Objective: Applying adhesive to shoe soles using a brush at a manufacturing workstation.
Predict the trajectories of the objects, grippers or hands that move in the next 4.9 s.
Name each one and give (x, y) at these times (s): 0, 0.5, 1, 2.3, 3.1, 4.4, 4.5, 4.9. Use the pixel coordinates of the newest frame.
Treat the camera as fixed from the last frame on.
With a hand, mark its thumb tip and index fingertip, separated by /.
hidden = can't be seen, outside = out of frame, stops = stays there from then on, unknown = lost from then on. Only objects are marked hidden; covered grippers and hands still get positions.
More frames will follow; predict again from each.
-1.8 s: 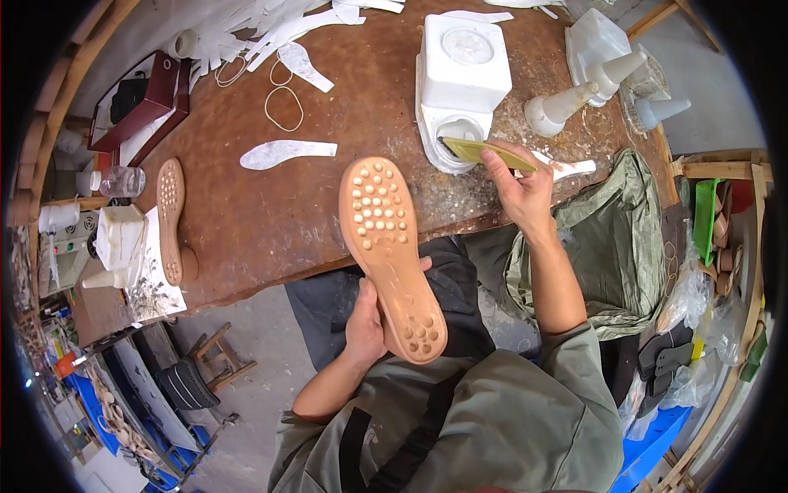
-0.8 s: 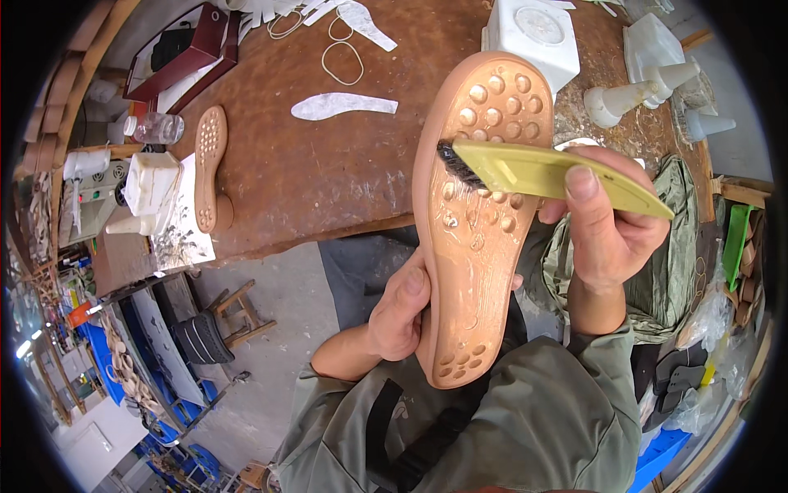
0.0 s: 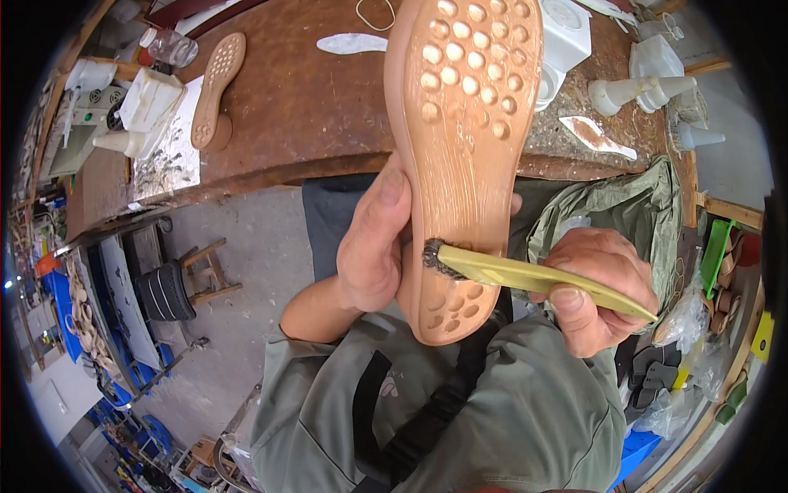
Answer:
yellow-green glue brush: (537, 279) (510, 343) (495, 372) (552, 327) (625, 128) (591, 117) (594, 114) (602, 117)
tan block-heel shoe sole: (461, 166) (457, 207) (473, 240) (469, 280) (461, 178) (375, 18) outside hidden
left hand: (389, 168)/(473, 138) (379, 156)/(473, 142) (426, 169)/(498, 180) (470, 219)/(493, 245) (380, 224)/(451, 177) (413, 165)/(334, 75) (416, 156)/(309, 57) unknown
right hand: (540, 289)/(555, 258) (510, 358)/(530, 335) (497, 374)/(507, 361) (543, 348)/(528, 316) (625, 167)/(631, 137) (614, 120)/(603, 104) (616, 118)/(606, 102) (619, 117)/(611, 107)

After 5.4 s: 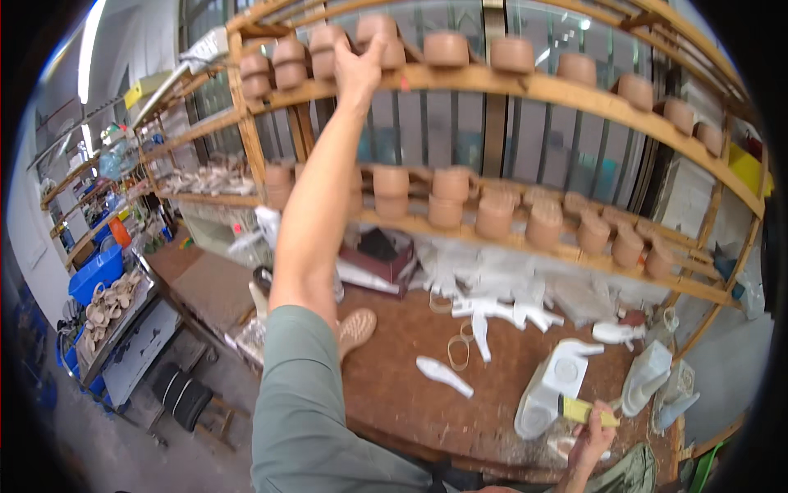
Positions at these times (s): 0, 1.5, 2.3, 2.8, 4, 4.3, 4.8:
yellow-green glue brush: (587, 413) (566, 444) (547, 428) (555, 426) (541, 445) (565, 428) (538, 471)
tan block-heel shoe sole: (353, 333) (457, 417) (471, 439) (475, 438) (483, 455) (487, 464) (491, 462)
left hand: (384, 45)/(355, 40) (446, 450)/(434, 381) (446, 456)/(455, 432) (423, 436)/(471, 430) (418, 456)/(477, 462) (444, 461)/(497, 468) (436, 472)/(486, 481)
right hand: (597, 410)/(596, 403) (566, 434)/(567, 428) (545, 427)/(546, 425) (555, 423)/(553, 423) (548, 444)/(550, 437) (573, 430)/(573, 423) (536, 473)/(544, 466)

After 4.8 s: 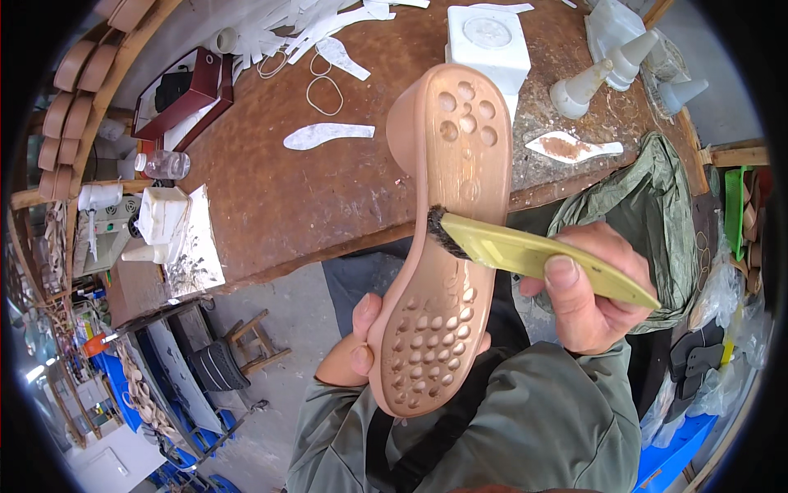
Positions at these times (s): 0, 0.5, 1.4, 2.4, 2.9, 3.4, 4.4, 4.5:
yellow-green glue brush: (542, 256) (508, 303) (539, 173) (514, 145) (462, 239) (435, 384) (461, 428) (462, 429)
tan block-heel shoe sole: (449, 246) (458, 230) (409, 176) (410, 145) (401, 182) (389, 259) (446, 362) (449, 362)
left hand: (369, 318)/(464, 278) (374, 265)/(466, 242) (443, 252)/(371, 174) (455, 217)/(367, 172) (325, 317)/(304, 212) (456, 344)/(285, 318) (454, 412)/(406, 327) (454, 413)/(410, 327)
right hand: (540, 262)/(549, 240) (506, 309)/(518, 285) (543, 172)/(537, 169) (517, 131)/(512, 136) (471, 251)/(483, 220) (434, 392)/(444, 374) (467, 427)/(457, 425) (469, 427)/(460, 425)

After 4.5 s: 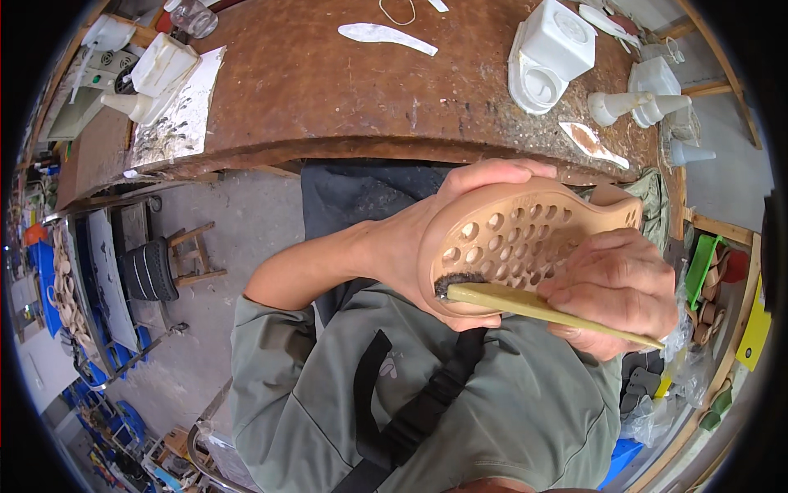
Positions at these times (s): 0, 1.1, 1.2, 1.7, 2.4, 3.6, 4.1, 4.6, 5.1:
yellow-green glue brush: (547, 312) (588, 143) (558, 123) (544, 151) (561, 186) (566, 110) (560, 108) (590, 129) (591, 141)
tan block-heel shoe sole: (529, 237) (453, 147) (463, 159) (477, 146) (487, 158) (463, 131) (462, 130) (475, 118) (528, 124)
left hand: (488, 324)/(529, 169) (344, 95)/(467, 58) (355, 101)/(477, 68) (383, 71)/(510, 66) (393, 74)/(510, 78) (436, 123)/(467, 134) (435, 121)/(462, 127) (446, 105)/(471, 114) (484, 125)/(517, 137)
right hand: (540, 319)/(562, 294) (602, 143)/(600, 130) (561, 129)/(569, 111) (541, 163)/(553, 135) (565, 207)/(567, 175) (571, 106)/(564, 107) (559, 105)/(556, 103) (594, 117)/(587, 119) (595, 139)/(597, 122)

